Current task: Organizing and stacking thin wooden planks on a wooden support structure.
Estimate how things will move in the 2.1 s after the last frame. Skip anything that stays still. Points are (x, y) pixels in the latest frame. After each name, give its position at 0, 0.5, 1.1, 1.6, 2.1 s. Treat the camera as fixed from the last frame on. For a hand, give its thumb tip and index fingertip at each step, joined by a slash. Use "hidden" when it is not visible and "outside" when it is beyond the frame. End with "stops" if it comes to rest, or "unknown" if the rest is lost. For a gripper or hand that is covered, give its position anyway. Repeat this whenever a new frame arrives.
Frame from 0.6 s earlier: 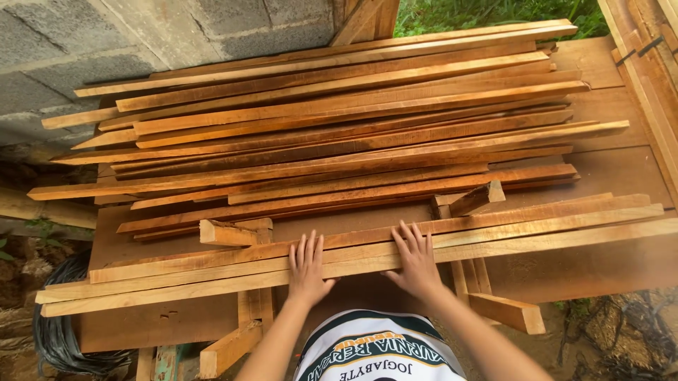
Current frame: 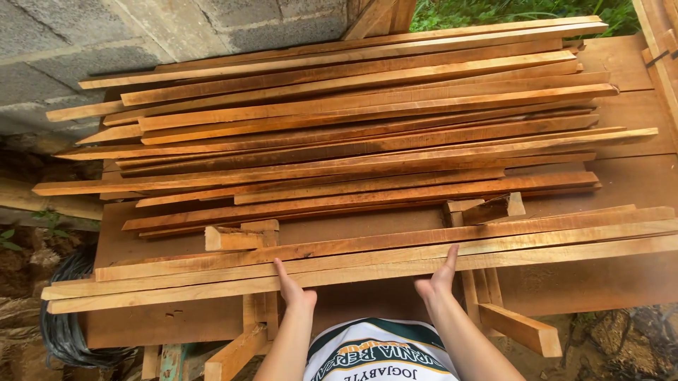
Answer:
bundle of thin wooden planks: (366, 260) (366, 258) (374, 253) (366, 257) (354, 254)
left hand: (273, 254)/(284, 264) (268, 247)/(288, 261) (316, 270)/(313, 275) (349, 255)/(357, 260) (348, 252)/(351, 250)
right hand: (460, 248)/(438, 247) (461, 238)/(439, 242) (421, 270)/(417, 271) (376, 243)/(404, 242) (364, 239)/(377, 232)

